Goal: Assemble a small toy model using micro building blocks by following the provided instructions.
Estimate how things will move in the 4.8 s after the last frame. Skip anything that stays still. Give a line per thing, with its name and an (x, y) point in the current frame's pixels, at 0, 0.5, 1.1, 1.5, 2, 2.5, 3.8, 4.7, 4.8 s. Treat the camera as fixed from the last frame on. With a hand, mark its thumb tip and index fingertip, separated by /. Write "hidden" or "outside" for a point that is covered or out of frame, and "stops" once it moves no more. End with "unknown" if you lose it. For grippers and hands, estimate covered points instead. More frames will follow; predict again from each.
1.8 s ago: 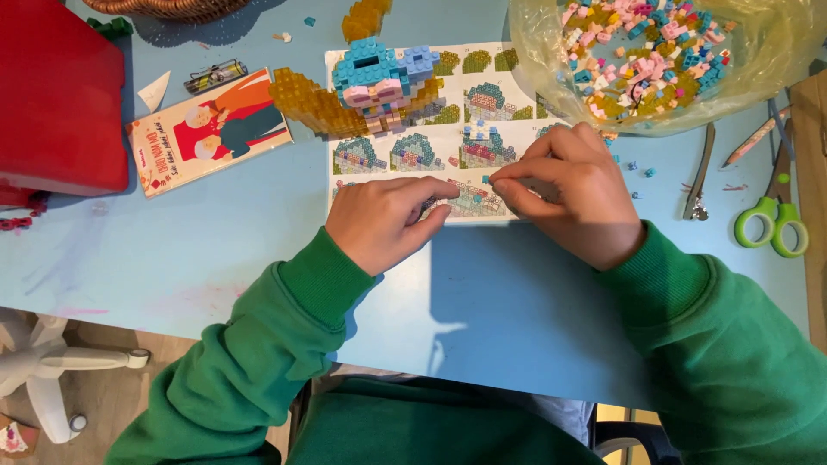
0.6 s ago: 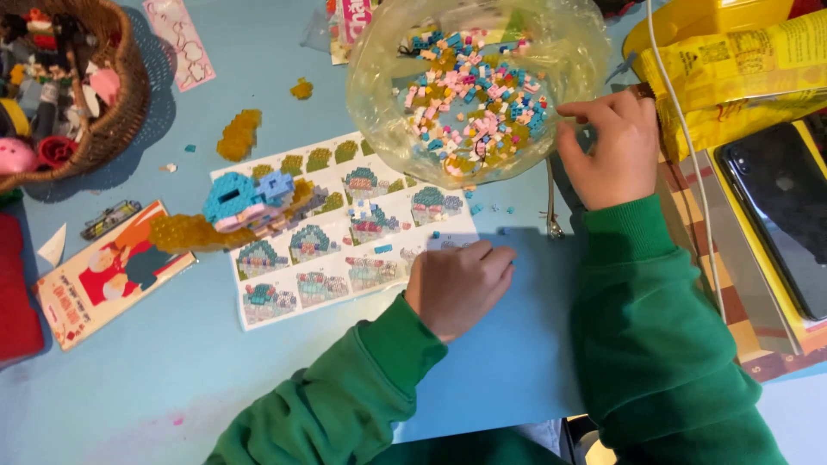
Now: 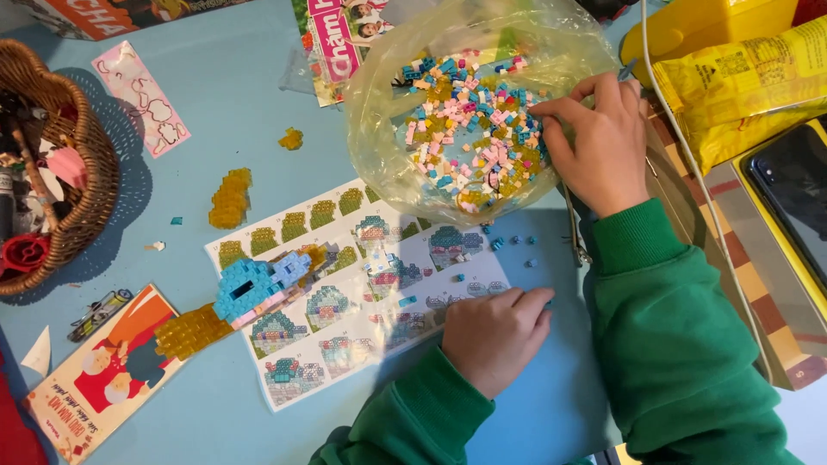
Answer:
light blue flat micro brick: (408, 301) (408, 301) (408, 301) (408, 301) (408, 301) (408, 301) (331, 291) stops
tiny blue micro brick: (548, 306) (549, 303) (429, 309) (331, 313) (336, 320) (321, 300) (334, 295) stops
left hand: (544, 308)/(549, 295) (544, 308)/(548, 293) (454, 278)/(460, 252) (318, 327)/(329, 304) (330, 333)/(330, 321) (312, 310)/(320, 299) (325, 310)/(335, 303) (328, 305)/(335, 302) (327, 304)/(337, 302)
right hand: (549, 113)/(542, 107) (539, 114)/(544, 110) (460, 176)/(465, 169) (339, 319)/(332, 309) (344, 311)/(337, 312) (353, 276)/(342, 262) (348, 284)/(343, 277) stops

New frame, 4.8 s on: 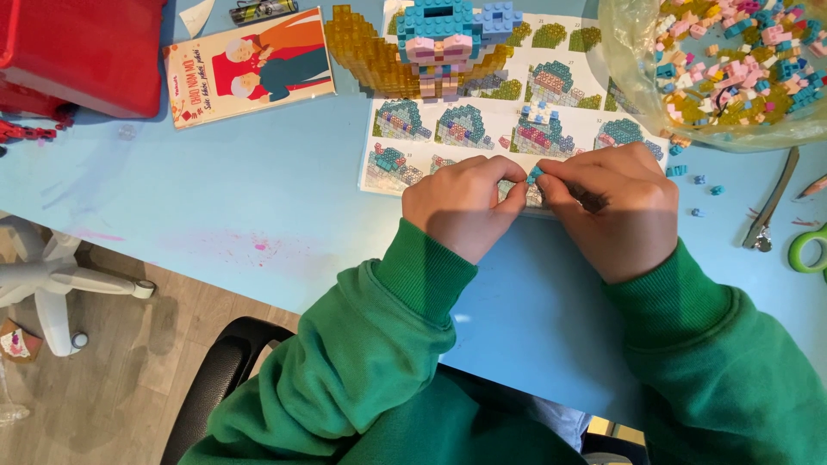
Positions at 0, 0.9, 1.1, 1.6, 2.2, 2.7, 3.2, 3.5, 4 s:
light blue flat micro brick: (535, 172) (529, 180) (529, 179) (543, 170) (546, 173) (551, 176) (548, 186) stops
left hand: (517, 183)/(519, 189) (514, 187)/(517, 190) (516, 186)/(518, 183) (519, 194)/(528, 163) (526, 195)/(531, 164) (534, 196)/(535, 168) (527, 201)/(538, 176) (540, 199)/(546, 164) (552, 203)/(560, 177)
right hand: (545, 177)/(548, 166) (540, 190)/(534, 174) (544, 188)/(536, 171) (548, 174)/(553, 145) (581, 184)/(594, 131) (577, 188)/(599, 117) (802, 151)/(783, 116) (750, 204)/(755, 189) (759, 196)/(764, 168)

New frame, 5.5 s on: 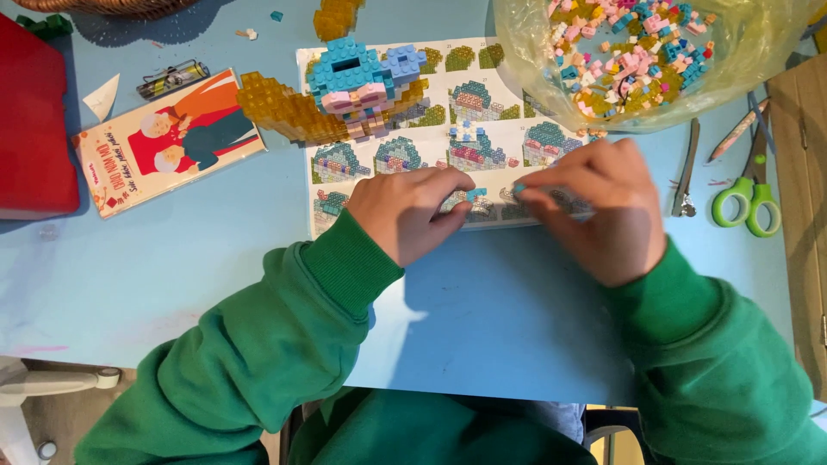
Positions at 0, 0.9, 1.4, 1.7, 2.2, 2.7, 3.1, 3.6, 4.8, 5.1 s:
tiny blue micro brick: (519, 189) (479, 194) hidden hidden hidden hidden hidden hidden hidden hidden
tiny teal micro brick: (623, 235) (623, 235) (623, 235) (623, 235) (623, 235) (623, 235) (623, 235) (628, 218) hidden hidden
left hand: (463, 205)/(464, 187) (466, 196)/(460, 183) (467, 197)/(461, 183) (465, 214)/(467, 173) (462, 212)/(465, 174) (460, 207)/(451, 199) (466, 207)/(457, 198) (467, 210)/(458, 193) (455, 216)/(452, 199) (451, 218)/(450, 198)
right hand: (521, 193)/(527, 177) (487, 188)/(484, 186) (480, 194)/(480, 188) (486, 202)/(476, 198) (481, 213)/(476, 198) (476, 247)/(472, 207) (652, 256)/(656, 243) (632, 228)/(636, 223) (730, 31)/(722, 18) (712, 58)/(720, 44)

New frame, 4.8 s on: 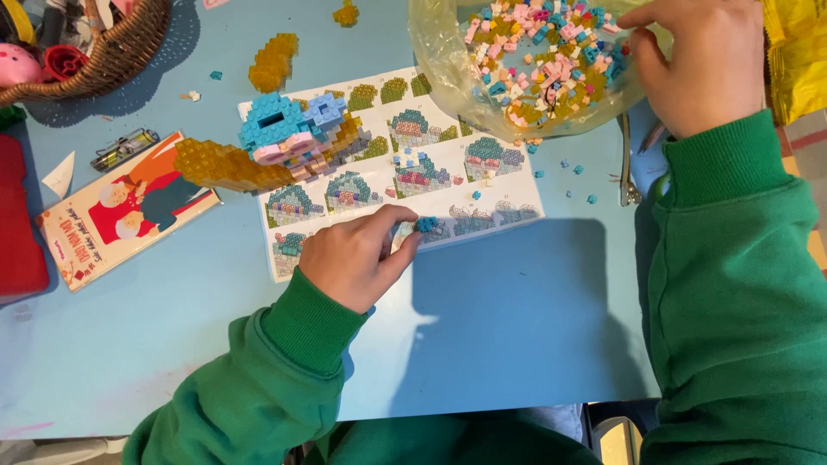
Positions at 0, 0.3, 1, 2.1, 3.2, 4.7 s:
right hand: (642, 27)/(632, 16) (634, 52)/(638, 38) (650, 49)/(633, 40) (654, 64)/(641, 62) (622, 109)/(610, 99) (620, 183)/(638, 179)

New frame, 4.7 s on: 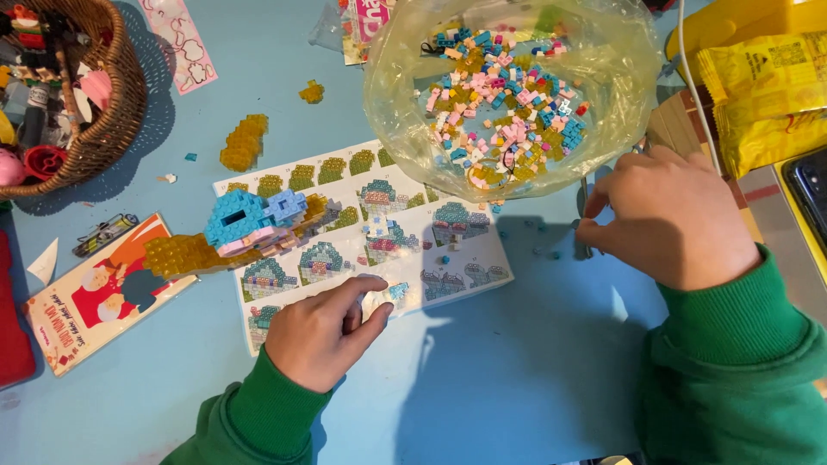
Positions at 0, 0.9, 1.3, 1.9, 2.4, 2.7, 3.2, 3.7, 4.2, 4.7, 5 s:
right hand: (578, 232)/(597, 225) (463, 144)/(451, 141) (473, 116)/(464, 66) (471, 96)/(468, 41) (473, 53)/(461, 35) (451, 54)/(458, 39) (470, 122)/(476, 125) (473, 223)/(462, 218) (498, 39)/(496, 37) (498, 41)/(505, 43) (501, 18)/(515, 32)

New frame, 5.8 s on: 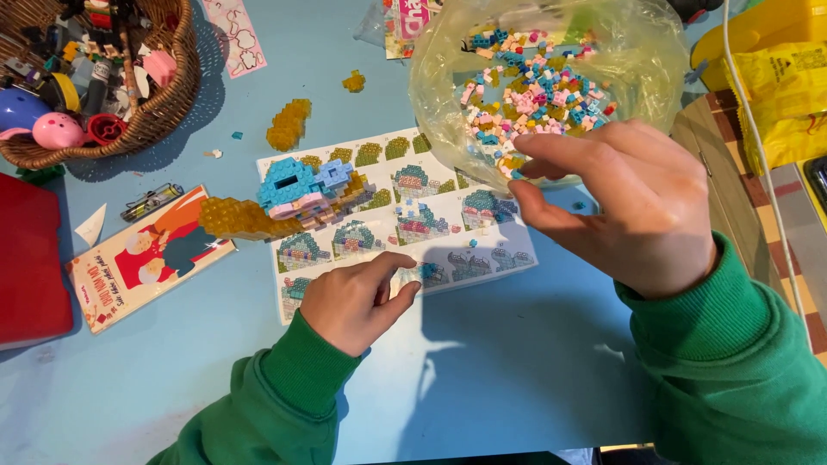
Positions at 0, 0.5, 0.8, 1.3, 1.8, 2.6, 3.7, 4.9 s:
light blue flat micro brick: (429, 271) (423, 275) (424, 282) (427, 300) (424, 305) (416, 300) (413, 296) (405, 305)
tiny cream micro brick: (514, 176) (455, 277) (450, 265) (454, 277) (447, 273) hidden hidden hidden
left hand: (411, 287)/(408, 266) (414, 285)/(414, 270) (423, 284)/(421, 267) (432, 293)/(423, 273) (431, 291)/(425, 275) (432, 291)/(420, 288) (428, 290)/(419, 294) (421, 293)/(420, 270)
right hand: (521, 166)/(527, 144) (466, 280)/(465, 274) (463, 280)/(462, 276) (459, 282)/(459, 269) (452, 277)/(457, 264) (446, 273)/(452, 266) (446, 264)/(459, 268) (445, 296)/(436, 266)

